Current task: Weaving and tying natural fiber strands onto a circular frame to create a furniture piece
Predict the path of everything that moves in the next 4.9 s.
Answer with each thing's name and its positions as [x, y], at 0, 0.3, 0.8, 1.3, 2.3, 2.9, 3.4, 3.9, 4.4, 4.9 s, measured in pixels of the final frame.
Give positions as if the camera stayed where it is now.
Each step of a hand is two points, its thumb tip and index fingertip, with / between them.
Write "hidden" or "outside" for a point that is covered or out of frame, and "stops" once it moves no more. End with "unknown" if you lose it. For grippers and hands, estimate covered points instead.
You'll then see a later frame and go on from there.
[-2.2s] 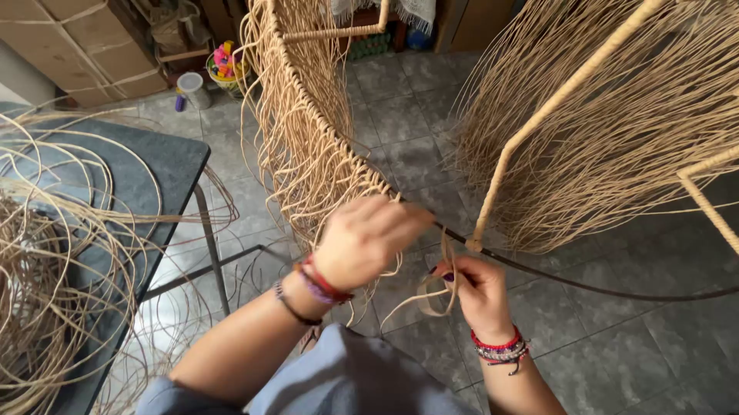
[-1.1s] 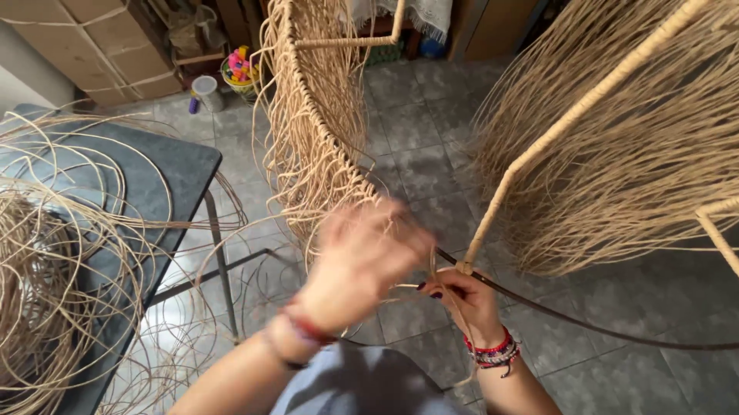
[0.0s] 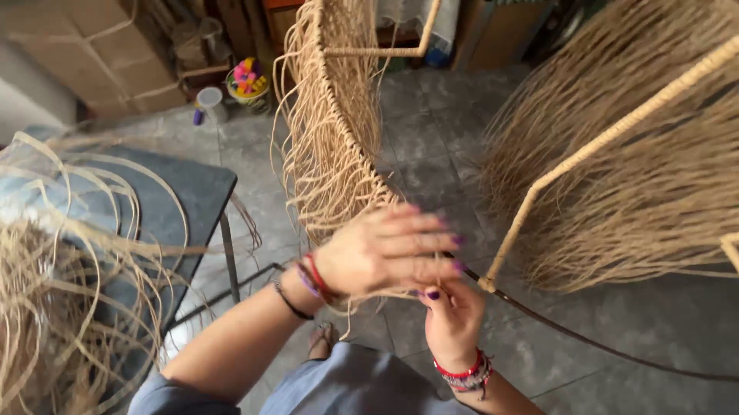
tan fiber strand: [404, 293] [428, 257] [431, 247] [414, 261] [353, 213] [383, 241] hidden hidden hidden hidden
tan fiber strand: hidden hidden hidden hidden hidden hidden hidden [58, 261] [105, 262] hidden
left hand: [432, 298]/[457, 266] [422, 232]/[431, 245] [434, 191]/[443, 201] [396, 251]/[411, 259] [344, 222]/[350, 244] [304, 306]/[327, 285] [89, 354]/[98, 337] [49, 335]/[101, 317] [70, 263]/[93, 244] outside
right hand: [433, 286]/[422, 289] [431, 294]/[442, 284] [428, 304]/[436, 284] [431, 302]/[432, 275] [417, 252]/[421, 251] [325, 326]/[313, 301] [155, 347]/[124, 327] [78, 257]/[64, 273] [130, 268]/[130, 283] [100, 288]/[72, 270]

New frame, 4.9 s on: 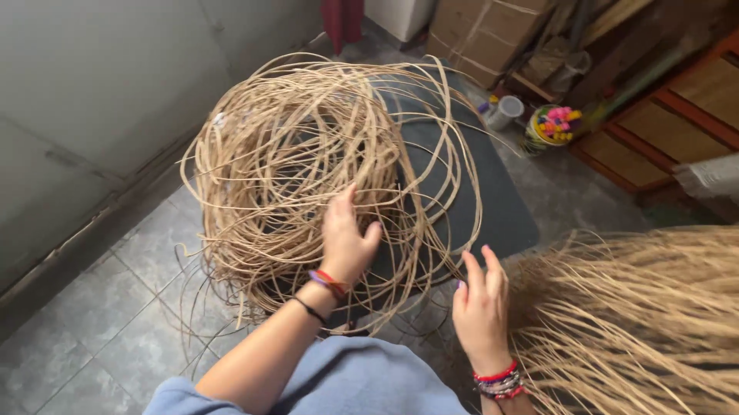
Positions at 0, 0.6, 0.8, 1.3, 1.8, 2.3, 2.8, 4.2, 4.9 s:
tan fiber strand: hidden hidden hidden hidden [343, 219] [447, 229] [460, 305] [504, 311] [515, 293]
left hand: [375, 226]/[354, 186] [381, 232]/[363, 202] [389, 236]/[388, 204] [300, 178]/[290, 155] [342, 234]/[334, 242] [352, 185]/[352, 169] [449, 335]/[446, 336] [495, 238]/[511, 248] [524, 270]/[530, 281]
right hand: [465, 284]/[465, 254] [381, 249]/[376, 226] [371, 243]/[366, 221] [353, 228]/[351, 205] [343, 219]/[336, 204] [455, 242]/[454, 261] [470, 270]/[454, 283] [530, 390]/[520, 403] [535, 375]/[517, 364]

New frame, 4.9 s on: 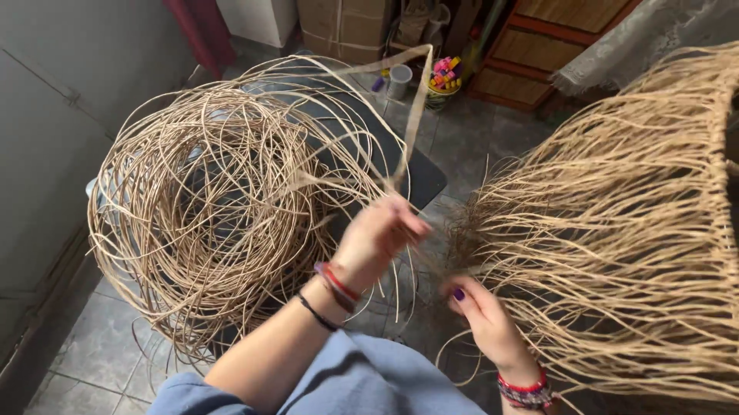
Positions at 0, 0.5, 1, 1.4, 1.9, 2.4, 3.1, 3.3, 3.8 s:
tan fiber strand: [410, 231] [432, 248] [425, 246] [401, 249] [422, 248] [461, 295] [433, 284] [471, 290] outside
left hand: [399, 207]/[411, 214] [433, 224]/[436, 235] [416, 217]/[425, 232] [361, 189]/[377, 199] [391, 217]/[421, 206] [440, 300]/[447, 306] [427, 231]/[455, 264] [437, 238]/[465, 259] [545, 361]/[569, 340]
right hand: [458, 293]/[442, 291] [450, 287]/[440, 269] [435, 265]/[420, 249] [434, 291]/[419, 303] [438, 283]/[427, 289] [477, 228]/[454, 229] [451, 315]/[439, 299] [473, 331]/[459, 326] outside/[502, 412]

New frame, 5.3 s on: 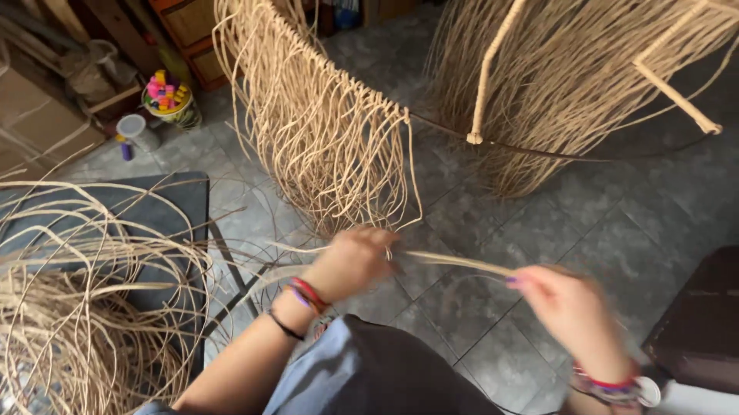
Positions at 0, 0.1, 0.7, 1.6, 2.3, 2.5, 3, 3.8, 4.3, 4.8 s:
tan fiber strand: [456, 262] [453, 275] [453, 271] [402, 264] [434, 206] [435, 121] [427, 140] [442, 150] [435, 153] [421, 146]
left hand: [397, 267]/[398, 240] [430, 296]/[438, 243] [431, 286]/[442, 275] [408, 274]/[399, 260] [397, 217]/[411, 192] [384, 203]/[400, 197] [429, 152]/[426, 158] [445, 125]/[440, 118] [392, 152]/[388, 164] [387, 122]/[406, 118]
right hand: [520, 284]/[511, 283] [488, 286]/[480, 284] [458, 271]/[453, 268] [406, 259]/[415, 265] [477, 200]/[462, 197] [531, 139]/[503, 134] [431, 131]/[428, 101] [448, 167]/[449, 156] [441, 186]/[429, 190] [416, 180]/[411, 175]

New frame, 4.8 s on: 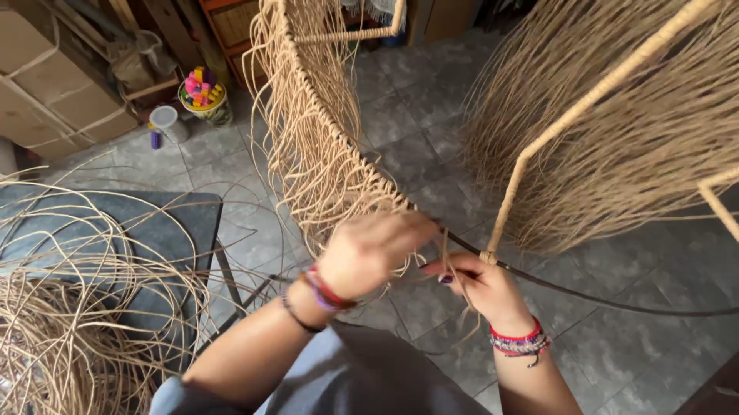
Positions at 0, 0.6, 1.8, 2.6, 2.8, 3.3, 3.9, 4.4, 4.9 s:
tan fiber strand: [446, 251] [444, 249] [441, 258] [436, 243] [435, 237] [448, 244] [400, 249] [408, 215] [408, 215]
left hand: [411, 237]/[433, 233] [296, 185]/[307, 171] [413, 285]/[442, 242] [440, 171]/[436, 180] [438, 156]/[428, 166] [401, 274]/[424, 279] [365, 270]/[357, 294] [371, 258]/[403, 227] [283, 307]/[296, 285]
right hand: [434, 274]/[430, 266] [431, 286]/[423, 274] [437, 274]/[414, 264] [434, 285]/[440, 278] [435, 286]/[439, 277] [409, 299]/[405, 281] [430, 238]/[441, 250] [460, 220]/[460, 215] [306, 311]/[287, 297]

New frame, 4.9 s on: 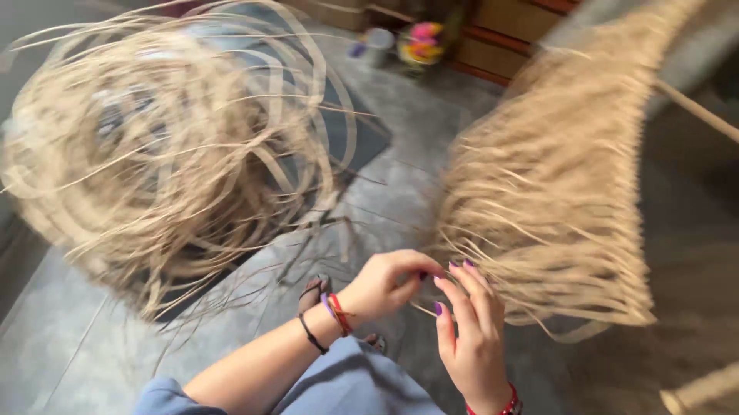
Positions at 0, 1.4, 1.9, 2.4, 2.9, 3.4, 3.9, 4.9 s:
tan fiber strand: hidden [247, 150] [254, 122] [271, 149] [290, 175] [284, 166] [292, 180] [319, 160]
left hand: [414, 279]/[441, 273] [180, 93]/[190, 92] [290, 175]/[293, 138] [256, 142]/[277, 141] [279, 159]/[292, 160] [282, 161]/[293, 178] [211, 115]/[237, 132] [313, 164]/[312, 192]
right hand: [445, 305]/[440, 280] [323, 192]/[310, 189] [266, 141]/[270, 152] [302, 198]/[300, 170] [310, 188]/[301, 179] [350, 173]/[335, 181] [366, 203]/[357, 215] [393, 249]/[376, 252]

